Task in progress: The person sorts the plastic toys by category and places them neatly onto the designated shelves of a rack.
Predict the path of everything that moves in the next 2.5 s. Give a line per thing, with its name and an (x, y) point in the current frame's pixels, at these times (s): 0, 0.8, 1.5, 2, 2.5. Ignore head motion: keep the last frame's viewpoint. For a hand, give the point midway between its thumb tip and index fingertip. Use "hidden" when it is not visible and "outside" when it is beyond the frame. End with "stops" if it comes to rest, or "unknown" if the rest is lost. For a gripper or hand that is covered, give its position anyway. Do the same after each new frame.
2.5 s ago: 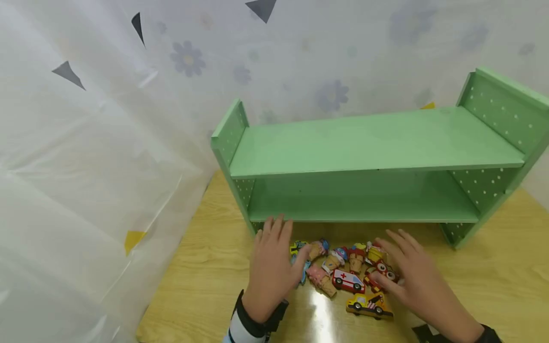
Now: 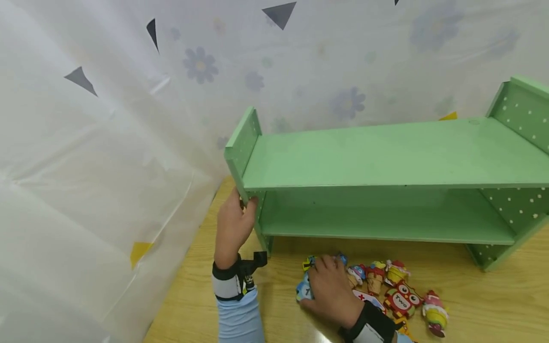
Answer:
blue owl toy block: (305, 290) (293, 292) (297, 274) (296, 236) (282, 214)
right hand: (307, 292) (292, 291) (292, 272) (295, 231) (282, 209)

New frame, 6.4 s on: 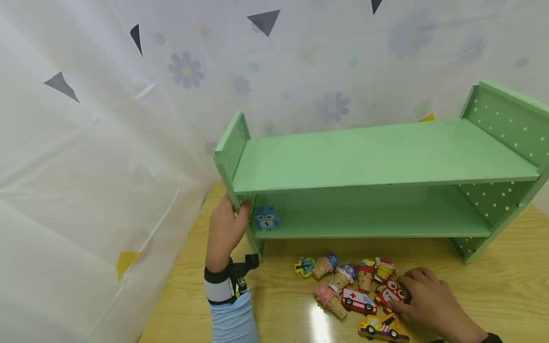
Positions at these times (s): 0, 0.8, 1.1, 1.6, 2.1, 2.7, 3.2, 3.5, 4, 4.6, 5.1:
red owl toy block: (390, 295) (388, 297) (390, 293) (387, 267) (364, 240) (323, 232) (309, 224) (303, 220) (297, 221) (292, 220) (292, 219)
right hand: (394, 295) (387, 294) (389, 293) (391, 267) (365, 240) (322, 230) (307, 221) (300, 217) (294, 217) stops

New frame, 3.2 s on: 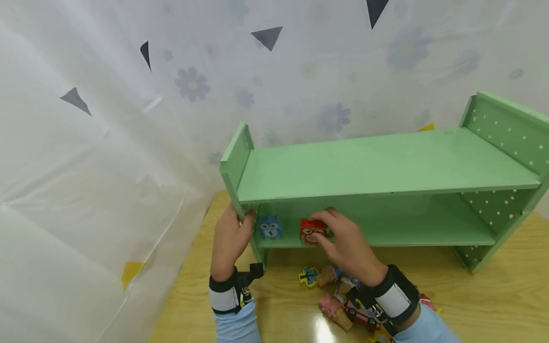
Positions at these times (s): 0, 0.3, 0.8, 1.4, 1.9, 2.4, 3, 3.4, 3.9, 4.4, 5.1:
red owl toy block: (313, 232) (307, 228) (301, 229) (296, 228) stops
red and white toy ambulance: (361, 316) (361, 316) (361, 316) (361, 316) (361, 316) (361, 316) (361, 316) (361, 316) (360, 312) (361, 311) (367, 296)
right hand: (311, 229) (304, 225) (298, 225) (294, 223) (295, 222) (329, 219) (389, 243) (383, 275) (363, 311) (361, 315) (365, 295)

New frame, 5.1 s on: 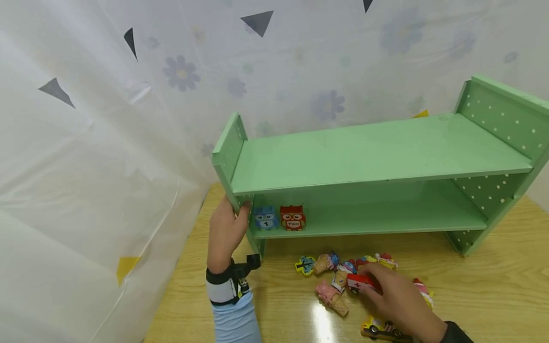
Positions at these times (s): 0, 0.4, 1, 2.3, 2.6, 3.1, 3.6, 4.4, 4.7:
red and white toy ambulance: (363, 284) (363, 239) (333, 222) (322, 219) stops
right hand: (361, 282) (363, 239) (334, 219) (325, 212) (350, 213) (381, 242) (380, 293) (382, 323) (379, 326)

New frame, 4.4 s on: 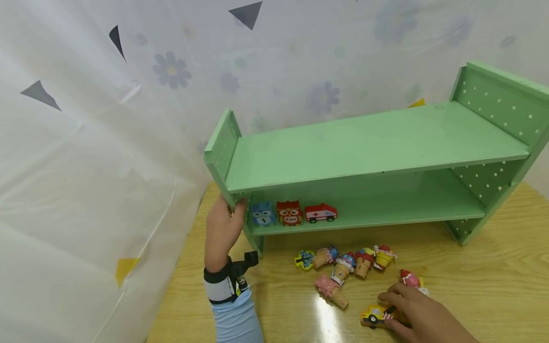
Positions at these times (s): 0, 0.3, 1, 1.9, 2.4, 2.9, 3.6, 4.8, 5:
yellow toy tow truck: (383, 318) (384, 317) (382, 314) (382, 247) (369, 215) (363, 207) stops
right hand: (382, 315) (379, 318) (381, 317) (388, 250) (373, 213) (365, 204) (364, 202) (319, 262) (308, 261)

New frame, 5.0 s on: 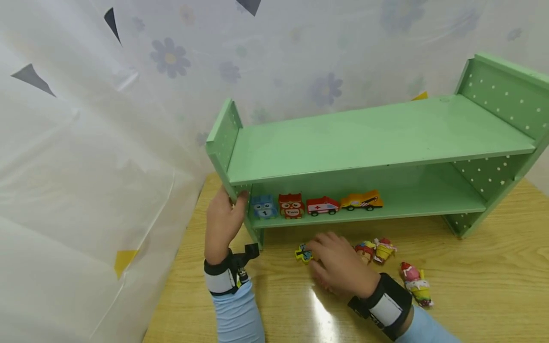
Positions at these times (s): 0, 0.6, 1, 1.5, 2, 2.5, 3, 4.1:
yellow-green tree toy block: (304, 252) (301, 252) (300, 255) (303, 253) (306, 255) (331, 252) (409, 211) (400, 195)
right hand: (309, 254) (304, 253) (306, 257) (304, 252) (306, 253) (327, 248) (412, 211) (401, 191)

